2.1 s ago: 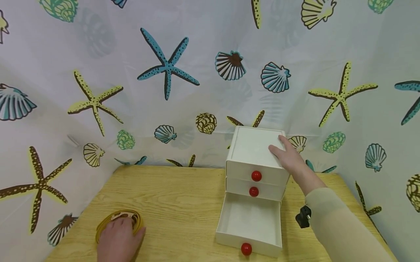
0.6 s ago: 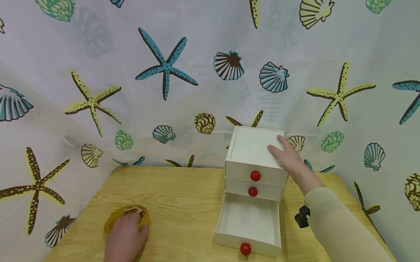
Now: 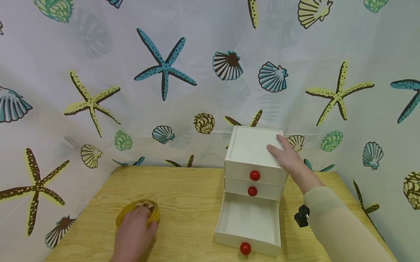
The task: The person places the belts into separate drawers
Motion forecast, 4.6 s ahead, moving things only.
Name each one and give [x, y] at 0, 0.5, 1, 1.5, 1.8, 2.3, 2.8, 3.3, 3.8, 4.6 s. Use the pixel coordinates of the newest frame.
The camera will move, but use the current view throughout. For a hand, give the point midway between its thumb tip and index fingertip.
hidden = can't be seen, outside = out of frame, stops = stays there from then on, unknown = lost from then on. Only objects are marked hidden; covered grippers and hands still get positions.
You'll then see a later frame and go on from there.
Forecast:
coiled yellow belt: [138, 213] [145, 207] [156, 203] [167, 199] [174, 199] [184, 198] [196, 199] [207, 200] [220, 202] [237, 207]
left hand: [149, 211] [156, 209] [164, 205] [173, 203] [179, 203] [189, 203] [197, 205] [207, 207] [218, 209] [233, 215]

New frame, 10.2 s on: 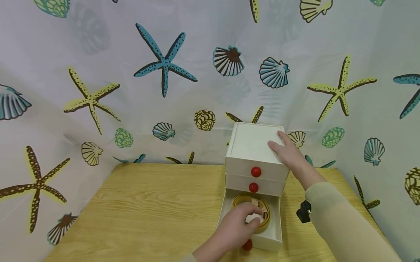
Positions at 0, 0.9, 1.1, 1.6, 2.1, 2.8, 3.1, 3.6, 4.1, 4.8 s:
left hand: [246, 209] [239, 212] [238, 216] [234, 225] [230, 230] [229, 234] [231, 236] [235, 238] [235, 238] [235, 232]

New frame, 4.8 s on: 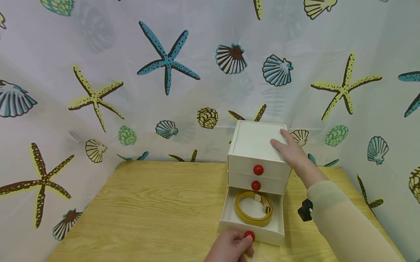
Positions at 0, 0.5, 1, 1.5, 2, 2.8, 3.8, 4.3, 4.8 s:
white drawer with red knob: [253, 221] [254, 217] [255, 214] [255, 209] [256, 205] [255, 199] [255, 196] stops
left hand: [237, 230] [238, 225] [240, 220] [242, 213] [242, 207] [242, 198] [241, 194] stops

